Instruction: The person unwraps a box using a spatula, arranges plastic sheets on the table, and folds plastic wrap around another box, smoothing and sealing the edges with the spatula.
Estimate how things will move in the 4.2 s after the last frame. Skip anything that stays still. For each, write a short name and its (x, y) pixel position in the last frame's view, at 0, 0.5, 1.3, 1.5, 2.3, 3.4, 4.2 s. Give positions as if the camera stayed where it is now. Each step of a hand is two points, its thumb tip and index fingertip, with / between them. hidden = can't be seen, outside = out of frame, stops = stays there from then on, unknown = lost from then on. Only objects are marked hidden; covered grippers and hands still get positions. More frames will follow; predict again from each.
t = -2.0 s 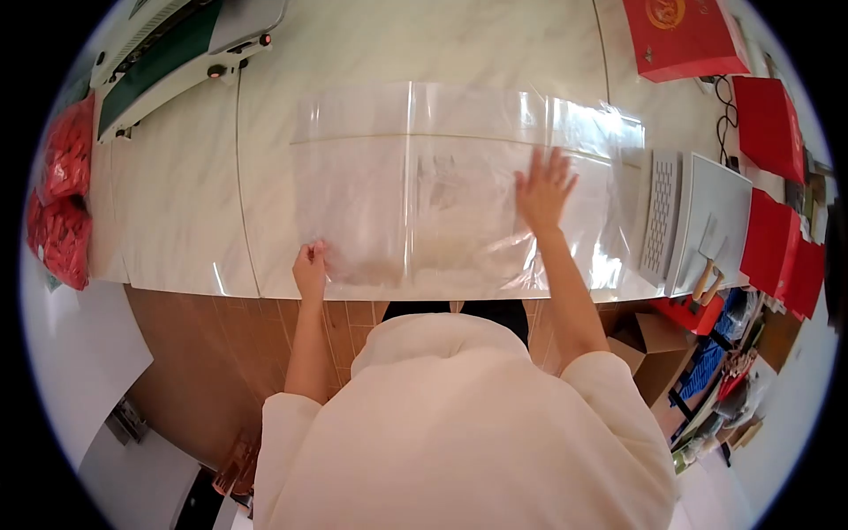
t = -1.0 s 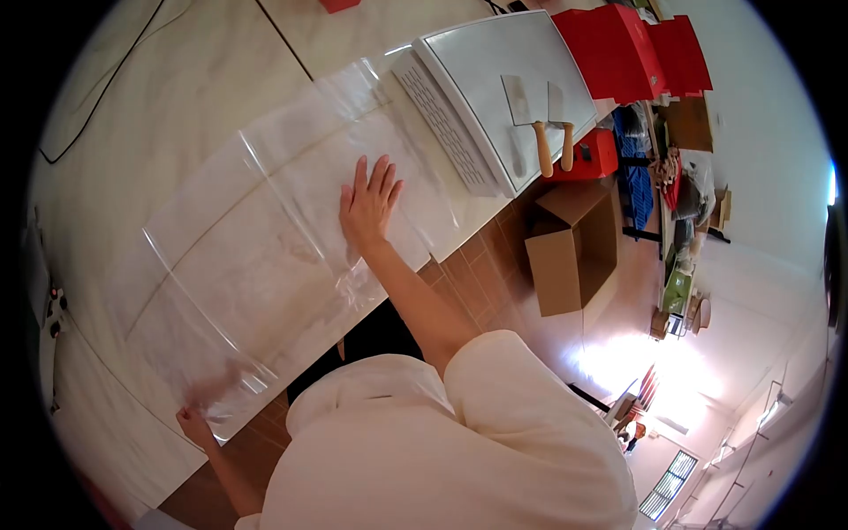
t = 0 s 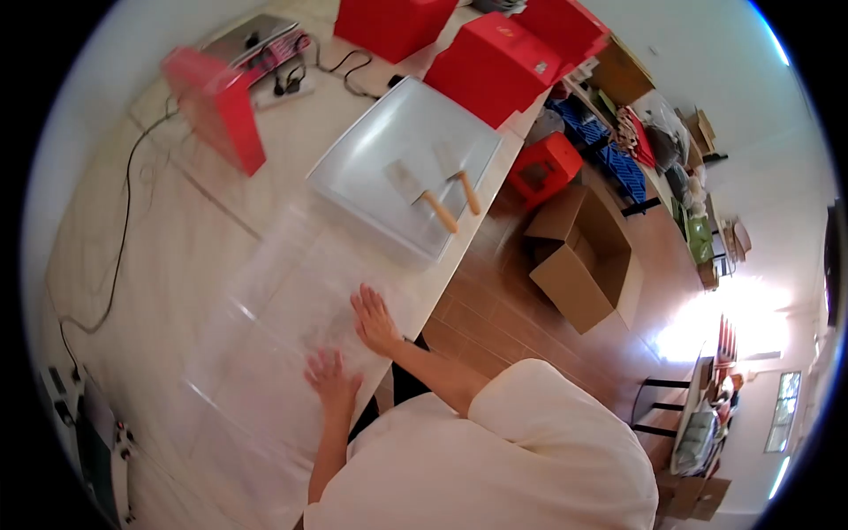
red gift box with gold emblem: (510, 52) (510, 52) (512, 47) (512, 47) (533, 64) (508, 91) (250, 408)
clear plastic wrap sheet: (285, 344) (294, 336) (317, 317) (317, 317) (317, 317) (317, 317) hidden
left hand: (361, 376)/(337, 350) (357, 383)/(329, 346) (333, 146)/(311, 136) (462, 29)/(446, 13) (508, 53)/(477, 50) (421, 114)/(425, 116) (238, 492)/(231, 460)
right hand: (356, 323)/(354, 295) (540, 163)/(551, 158) (532, 73)/(533, 81) (531, 75)/(531, 86) (569, 94)/(559, 103) (617, 124)/(573, 112) (213, 305)/(221, 317)

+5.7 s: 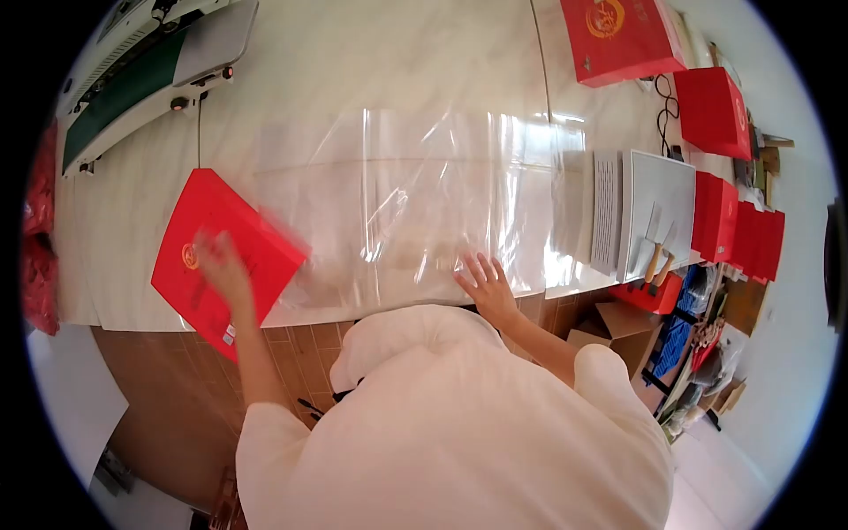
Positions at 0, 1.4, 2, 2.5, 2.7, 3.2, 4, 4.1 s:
red gift box with gold emblem: (225, 261) (219, 264) (219, 264) (219, 264) (219, 264) (229, 258) (164, 320) (159, 323)
clear plastic wrap sheet: (417, 225) (413, 223) (411, 220) (403, 216) (395, 204) (422, 207) stops
left hand: (223, 233)/(203, 230) (270, 259)/(262, 262) (257, 266)/(246, 266) (267, 263)/(258, 263) (260, 274)/(245, 272) (217, 334)/(229, 322) (186, 447)/(177, 417) (187, 474)/(175, 438)
right hand: (480, 288)/(458, 272) (543, 252)/(572, 238) (538, 237)/(552, 234) (467, 226)/(469, 199) (414, 273)/(403, 237) (407, 283)/(401, 241) (406, 263)/(411, 231) (416, 252)/(426, 216)

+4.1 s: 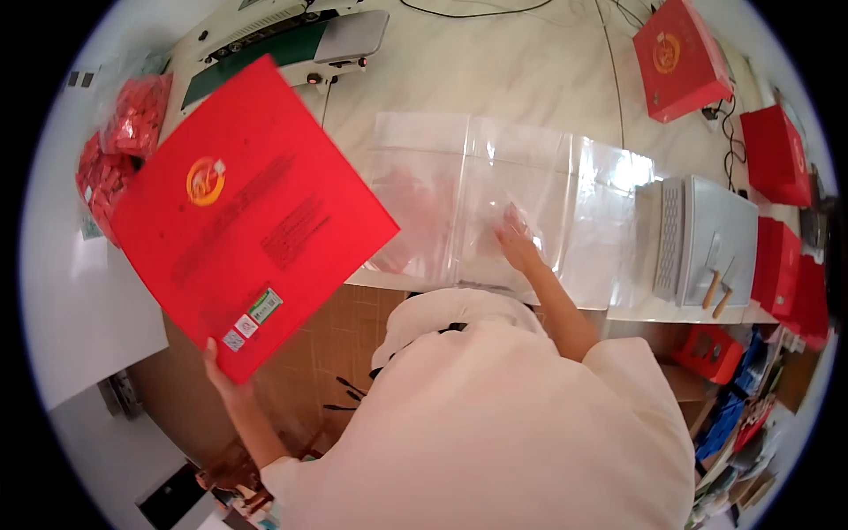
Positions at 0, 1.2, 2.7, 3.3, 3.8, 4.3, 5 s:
red gift box with gold emblem: (249, 216) (499, 179) (508, 194) (534, 207) (539, 202) (546, 206) (546, 206)
clear plastic wrap sheet: (504, 216) (496, 227) (496, 227) (497, 232) (493, 231) (467, 232) (481, 221)
left hand: (206, 340)/(213, 314) (541, 261)/(493, 202) (390, 183)/(374, 165) (383, 174)/(379, 169) (381, 167)/(375, 167) (396, 174)/(394, 172) (503, 89)/(496, 69)
right hand: (493, 231)/(506, 205) (574, 261)/(606, 252) (472, 178)/(508, 120) (510, 192)/(544, 134) (524, 187)/(555, 138) (396, 284)/(405, 235) (481, 316)/(486, 323)

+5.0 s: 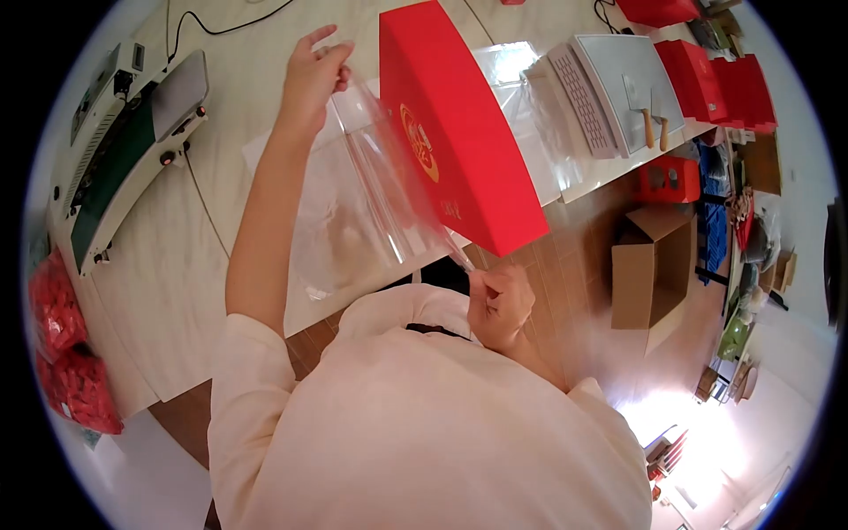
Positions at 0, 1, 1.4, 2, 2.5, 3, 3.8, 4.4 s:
red gift box with gold emblem: (457, 132) (475, 124) (475, 122) (443, 180) (467, 224) (471, 214) (466, 166) (463, 152)
clear plastic wrap sheet: (398, 185) (434, 172) (436, 173) (425, 168) (431, 183) (434, 182) (424, 163) (410, 162)
left hand: (354, 45)/(336, 31) (443, 24)/outside (439, 19)/outside (442, 20)/outside (452, 82)/(488, 76) (518, 94)/(507, 89) (490, 85)/(483, 85) (485, 83)/(482, 76)
right hand: (463, 275)/(474, 279) (551, 246)/(536, 258) (525, 171)/(555, 133) (475, 226)/(455, 156) (498, 247)/(463, 210) (505, 233)/(472, 192) (503, 180)/(453, 141) (498, 96)/(489, 63)

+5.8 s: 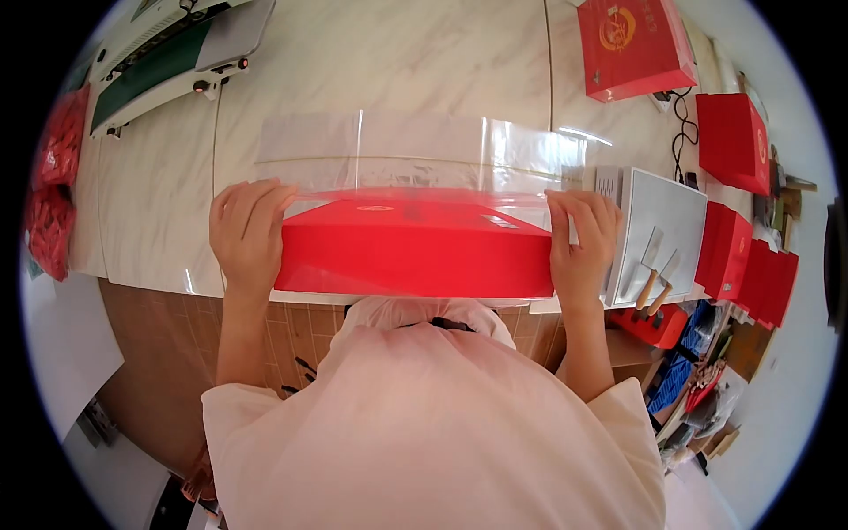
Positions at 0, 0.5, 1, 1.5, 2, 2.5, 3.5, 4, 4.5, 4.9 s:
red gift box with gold emblem: (415, 248) (414, 266) (419, 264) (411, 273) (396, 270) (428, 278) (439, 273) (427, 266) (395, 283) (373, 279)
clear plastic wrap sheet: (417, 212) (414, 250) (429, 262) (411, 271) (383, 273) (432, 283) (452, 282) (436, 274) (394, 289) (368, 284)
left hand: (282, 194)/(285, 186) (273, 244)/(282, 244) (275, 263)/(284, 254) (279, 277)/(285, 268) (232, 247)/(267, 249) (226, 248)/(210, 228) (417, 352)/(402, 271) (390, 343)/(406, 275) (379, 310)/(367, 319) (379, 336)/(370, 336)
right hand: (559, 206)/(555, 197) (550, 269)/(545, 256) (589, 268)/(590, 264) (433, 316)/(421, 263) (431, 315)/(407, 270) (431, 310)/(418, 273) (538, 324)/(574, 284) (518, 325)/(527, 332) (484, 284)/(494, 275) (427, 320)/(373, 277)

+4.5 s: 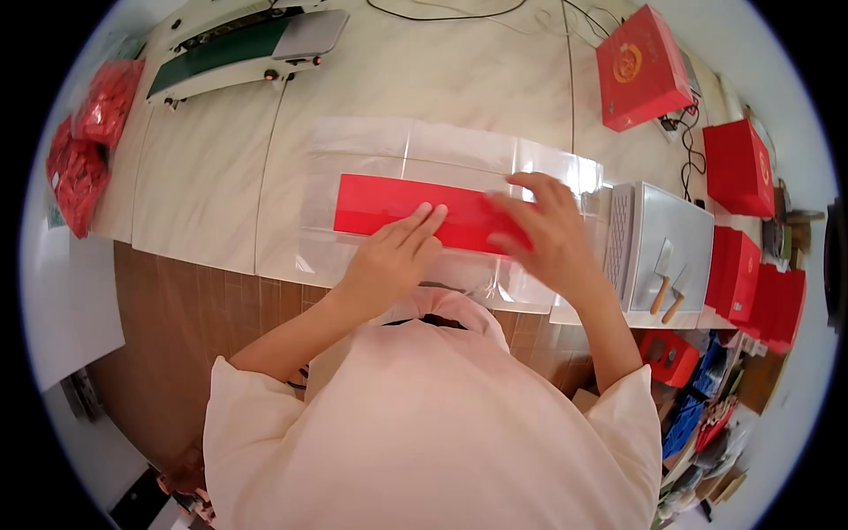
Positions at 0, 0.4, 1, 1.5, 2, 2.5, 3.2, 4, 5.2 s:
red gift box with gold emblem: (444, 216) (424, 206) (459, 228) (480, 229) (455, 227) (450, 230) (455, 235) (484, 236) (428, 232)
clear plastic wrap sheet: (444, 216) (424, 206) (459, 228) (493, 233) (455, 230) (443, 234) (447, 238) (484, 236) (428, 232)
left hand: (425, 244)/(415, 247) (428, 251)/(420, 249) (434, 258)/(425, 255) (440, 243)/(425, 239) (412, 224)/(409, 213) (322, 185)/(326, 215) (325, 196)/(317, 218) (417, 262)/(419, 237) (415, 268)/(394, 269)
right hand: (519, 216)/(528, 199) (469, 251)/(431, 194) (508, 297)/(518, 270) (623, 263)/(630, 263) (451, 250)/(465, 243) (455, 251)/(467, 246) (457, 257)/(470, 258) (457, 266)/(469, 264) (468, 275)/(429, 223)

